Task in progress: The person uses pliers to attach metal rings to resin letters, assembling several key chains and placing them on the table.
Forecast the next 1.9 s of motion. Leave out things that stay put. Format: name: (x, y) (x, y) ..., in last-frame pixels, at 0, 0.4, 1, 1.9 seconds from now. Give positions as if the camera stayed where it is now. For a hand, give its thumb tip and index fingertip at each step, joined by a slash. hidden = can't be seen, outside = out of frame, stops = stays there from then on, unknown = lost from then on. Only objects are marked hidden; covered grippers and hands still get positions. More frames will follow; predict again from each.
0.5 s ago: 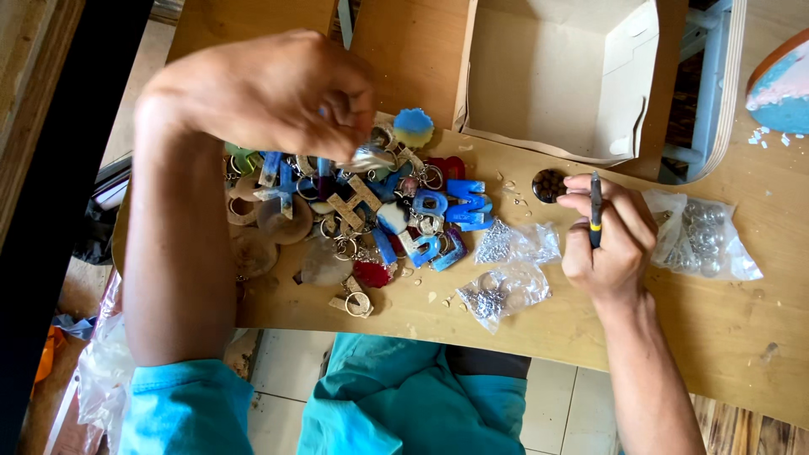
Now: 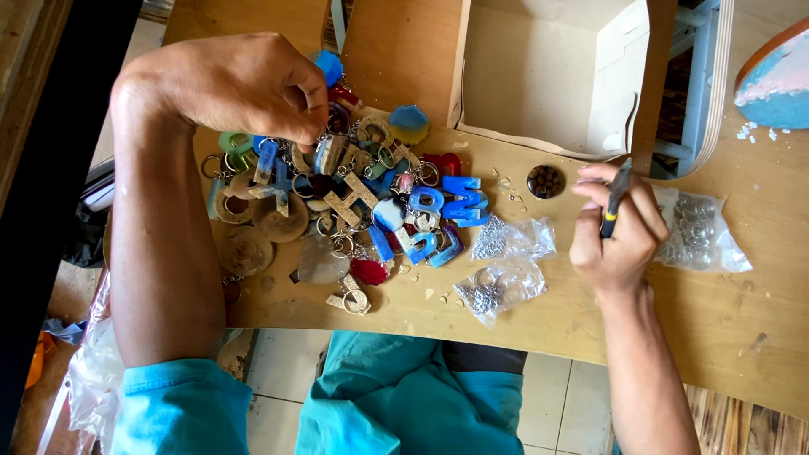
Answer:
black and yellow pliers: (614, 202) (574, 199) (580, 197) (568, 231)
round dark brown resin pendant: (545, 182) (545, 182) (550, 186) (610, 187)
left hand: (318, 142)/(315, 141) (317, 138)/(315, 138) (323, 135)/(311, 148) (599, 255)/(611, 205)
right hand: (601, 206)/(577, 192) (540, 202)/(553, 174) (562, 189)/(555, 179) (579, 245)/(566, 234)

